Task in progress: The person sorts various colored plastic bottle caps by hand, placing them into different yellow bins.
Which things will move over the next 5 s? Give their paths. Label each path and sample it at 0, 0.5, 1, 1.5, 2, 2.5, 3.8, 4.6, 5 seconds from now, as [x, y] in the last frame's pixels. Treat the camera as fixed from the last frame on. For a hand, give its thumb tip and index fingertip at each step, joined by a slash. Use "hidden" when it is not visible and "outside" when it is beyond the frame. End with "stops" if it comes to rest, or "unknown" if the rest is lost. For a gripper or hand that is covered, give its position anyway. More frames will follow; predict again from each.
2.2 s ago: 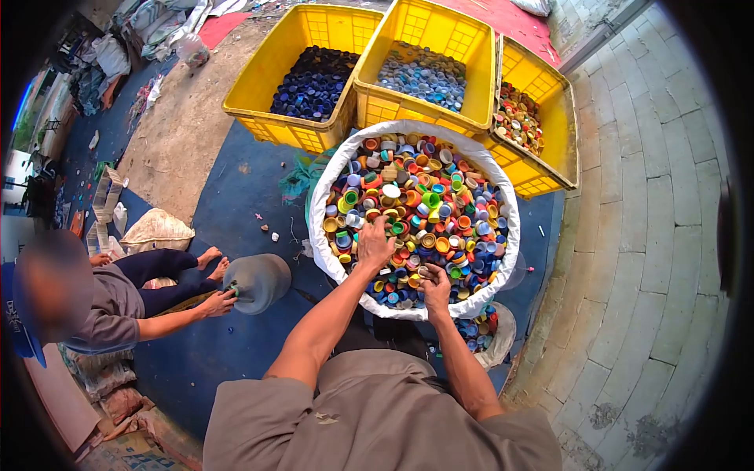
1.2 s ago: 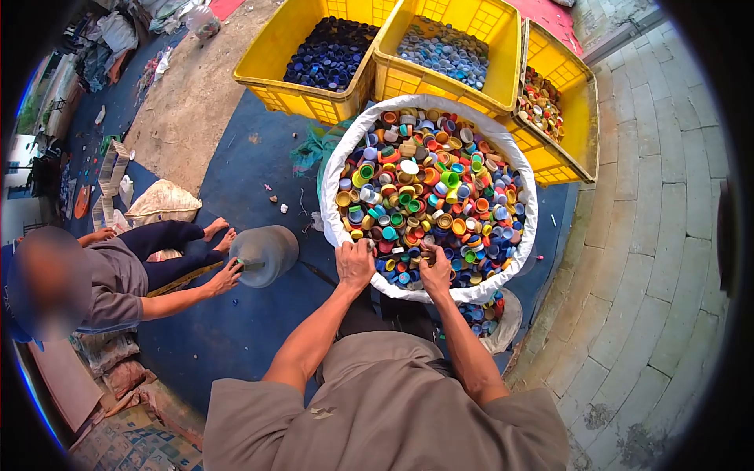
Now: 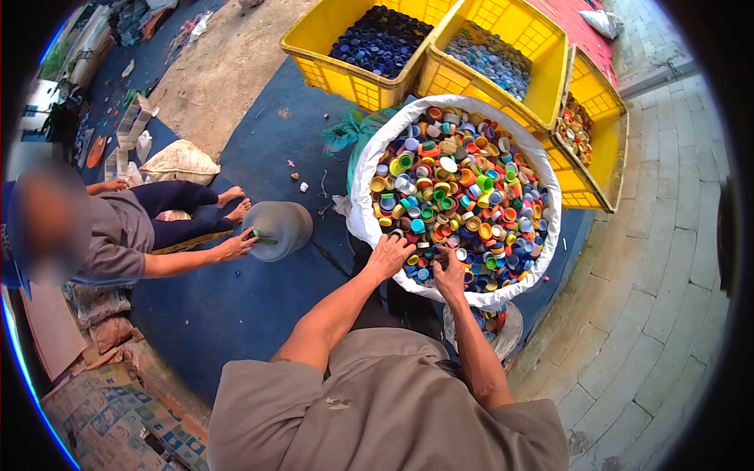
dark blue bottle caps: [441, 258] [431, 256] [437, 259] [443, 263] [449, 266] [461, 280] [415, 243] [361, 73] hidden
dark blue bottle caps: [396, 237] [403, 244] [371, 263] hidden hidden hidden [358, 235] [325, 61] hidden
left hand: [401, 254]/[409, 250] [405, 251]/[405, 235] [376, 253]/[373, 254] [374, 246]/[375, 251] [404, 254]/[403, 244] [409, 249]/[406, 239] [353, 207]/[362, 215] [312, 47]/[321, 51] [353, 110]/[353, 112]
right hand: [437, 263]/[440, 249] [432, 264]/[433, 249] [402, 263]/[410, 251] [404, 262]/[416, 247] [452, 265]/[453, 252] [462, 271]/[464, 262] [408, 225]/[411, 217] [384, 73]/[374, 71] [396, 164]/[395, 151]

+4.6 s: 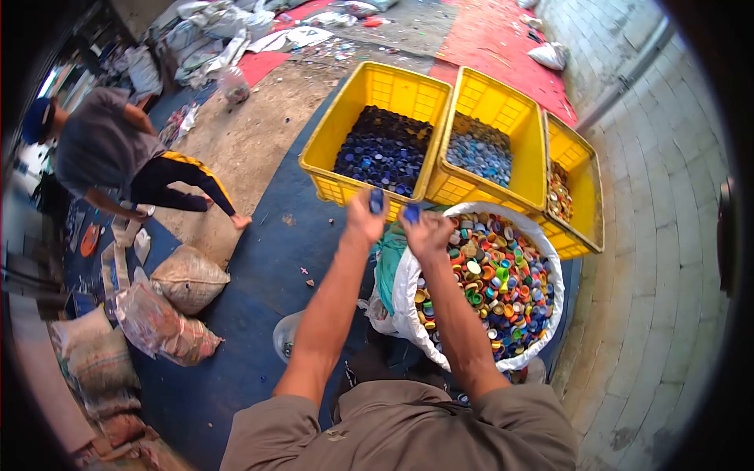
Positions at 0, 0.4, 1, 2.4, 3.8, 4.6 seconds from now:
white bottle caps: hidden hidden [449, 294] [408, 331] hidden hidden
left hand: [363, 187]/[371, 191] [401, 242]/[397, 241] [444, 301]/[454, 278] [418, 318]/[415, 317] [508, 280]/[499, 270] [510, 282]/[500, 266]
right hand: [432, 213]/[421, 210] [448, 286]/[442, 274] [485, 363]/[486, 354] [451, 298]/[451, 288] [518, 356]/[517, 348] [513, 352]/[509, 345]

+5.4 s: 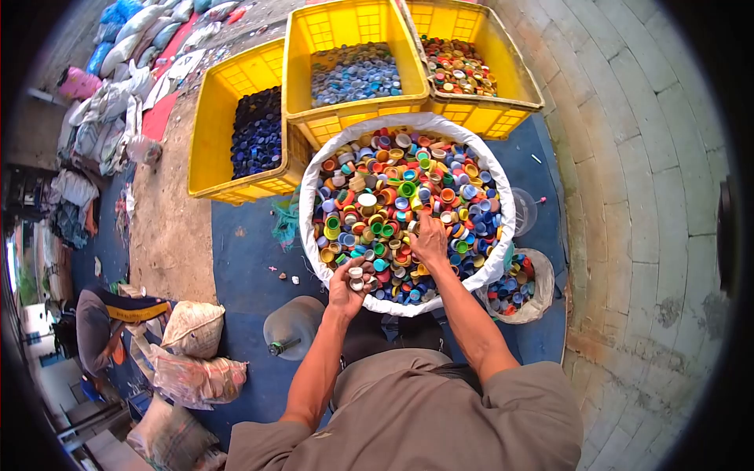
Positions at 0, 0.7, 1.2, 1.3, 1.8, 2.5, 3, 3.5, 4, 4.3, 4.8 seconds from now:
white bottle caps: [356, 278] [367, 270] [434, 252] [467, 186] hidden hidden hidden hidden hidden hidden hidden
white bottle caps: [437, 262] [425, 242] [462, 271] [491, 202] hidden hidden hidden hidden hidden hidden hidden
gold bottle caps: hidden hidden hidden hidden hidden hidden hidden [425, 238] [437, 281] [422, 269] [397, 240]
gold bottle caps: hidden hidden hidden hidden hidden hidden hidden hidden hidden [360, 238] [319, 305]
left hand: [348, 260]/[363, 258] [359, 258]/[370, 249] [432, 230]/[441, 240] [458, 164]/[471, 174] [367, 147]/[384, 150] [365, 287]/[372, 298] [354, 293]/[357, 298] [368, 242]/[360, 237] [375, 221]/[371, 211] [360, 241]/[355, 235] [312, 300]/[314, 295]
right hand: [413, 234]/[420, 213] [423, 235]/[420, 227] [471, 263]/[466, 257] [505, 203]/[502, 204] [514, 183]/[508, 174] [416, 234]/[422, 213] [412, 225]/[415, 201] [430, 239]/[425, 227] [445, 275]/[439, 267] [425, 257]/[420, 253] [358, 220]/[379, 198]

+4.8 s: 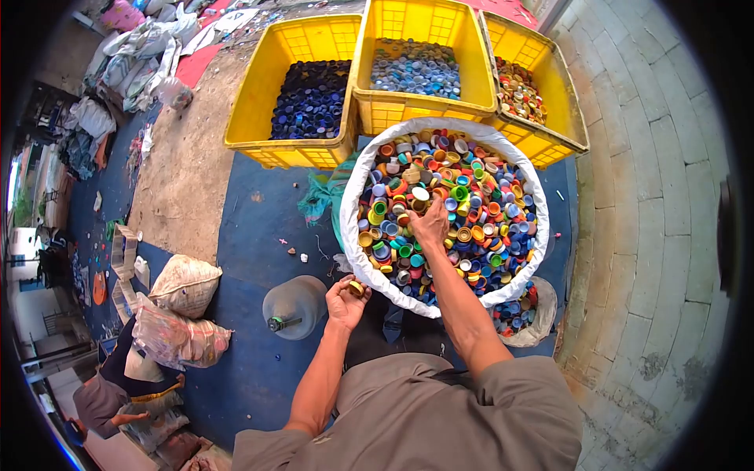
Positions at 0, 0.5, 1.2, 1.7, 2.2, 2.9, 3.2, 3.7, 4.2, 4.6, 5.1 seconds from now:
gold bottle caps: [447, 240] [428, 208] [469, 288] [466, 283] [448, 260] [491, 274] [500, 283] [557, 208] hidden hidden hidden
gold bottle caps: [355, 288] [365, 266] [392, 261] [414, 256] [427, 285] [442, 277] [460, 281] [526, 197] hidden hidden hidden
left hand: [348, 282]/[351, 278] [380, 265]/[374, 267] [418, 235]/[422, 219] [422, 232]/[423, 233] [435, 257]/[439, 257] [443, 256]/[458, 250] [462, 261]/[475, 264] [520, 164]/[532, 173] [430, 176]/[443, 187] [401, 283]/[402, 285] [394, 296]/[387, 286]
right hand: [411, 212]/[436, 195] [420, 212]/[444, 194] [478, 279]/[468, 270] [481, 271]/[466, 267] [438, 274]/[444, 248] [504, 275]/[495, 252] [505, 289]/[501, 267] [569, 209]/[564, 211] [545, 226]/[543, 220] [459, 275]/[464, 270] [435, 240]/[440, 218]

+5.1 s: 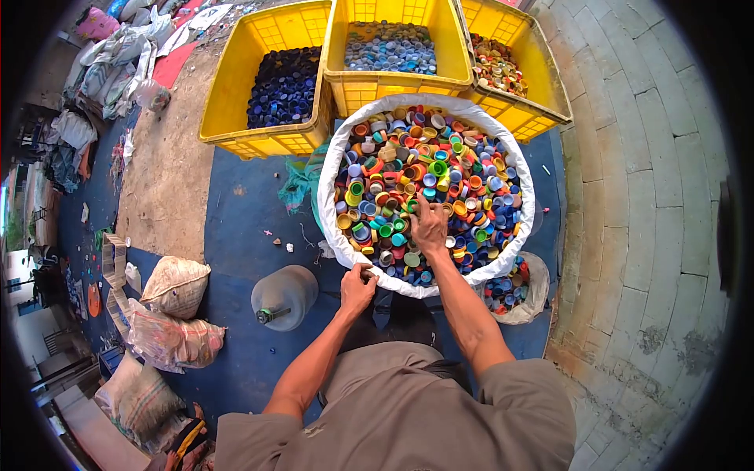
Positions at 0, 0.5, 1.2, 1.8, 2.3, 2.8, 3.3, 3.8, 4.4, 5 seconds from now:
green bottle caps: [443, 236] [437, 222] [437, 262] [421, 242] [409, 226] [418, 253] [448, 252] [481, 258] [583, 61] hidden
green bottle caps: hidden hidden hidden [346, 263] [347, 231] [368, 237] [391, 245] [456, 242] [566, 36] hidden
left hand: [376, 277]/[369, 268] [380, 247]/[380, 225] [381, 236]/[388, 223] [344, 248]/[347, 247] [355, 234]/[347, 222] [356, 228]/[352, 218] [395, 233]/[402, 230] [459, 226]/[465, 232] [522, 35]/[508, 55] [405, 256]/[405, 262]
right hand: [415, 217]/[419, 194] [427, 223]/[437, 209] [442, 241]/[441, 252] [396, 231]/[401, 215] [399, 228]/[406, 216] [422, 247]/[420, 237] [453, 242]/[444, 229] [491, 256]/[481, 246] [597, 138]/[589, 116] [446, 224]/[453, 219]

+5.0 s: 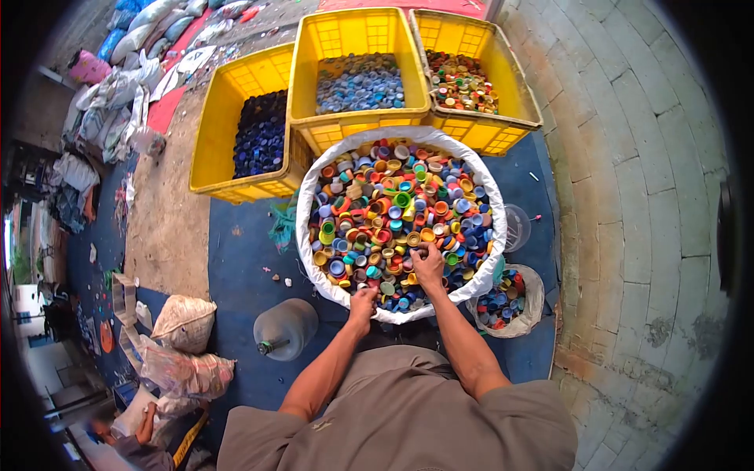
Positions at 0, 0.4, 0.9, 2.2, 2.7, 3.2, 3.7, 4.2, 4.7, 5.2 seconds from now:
light blue bottle caps: hidden hidden hidden [393, 283] [384, 279] [374, 276] [365, 272] [373, 282] [370, 266] [428, 267]
light blue bottle caps: hidden hidden hidden [327, 249] [309, 307] [317, 285] [335, 266] [327, 262] [357, 282] [372, 274]
left hand: [376, 287]/[377, 292] [351, 301]/[353, 304] [335, 289]/[333, 288] [327, 246]/[325, 238] [306, 292]/[308, 292] [324, 282]/[315, 274] [337, 273]/[329, 258] [326, 259]/[331, 256] [352, 262]/[370, 260] [372, 264]/[375, 253]
right hand: [412, 252]/[419, 247] [389, 220]/[407, 205] [389, 217]/[402, 204] [388, 267]/[389, 269] [335, 250]/[335, 235] [338, 246]/[337, 234] [359, 269]/[360, 260] [378, 269]/[375, 273] [365, 277]/[368, 253] [441, 244]/[425, 248]

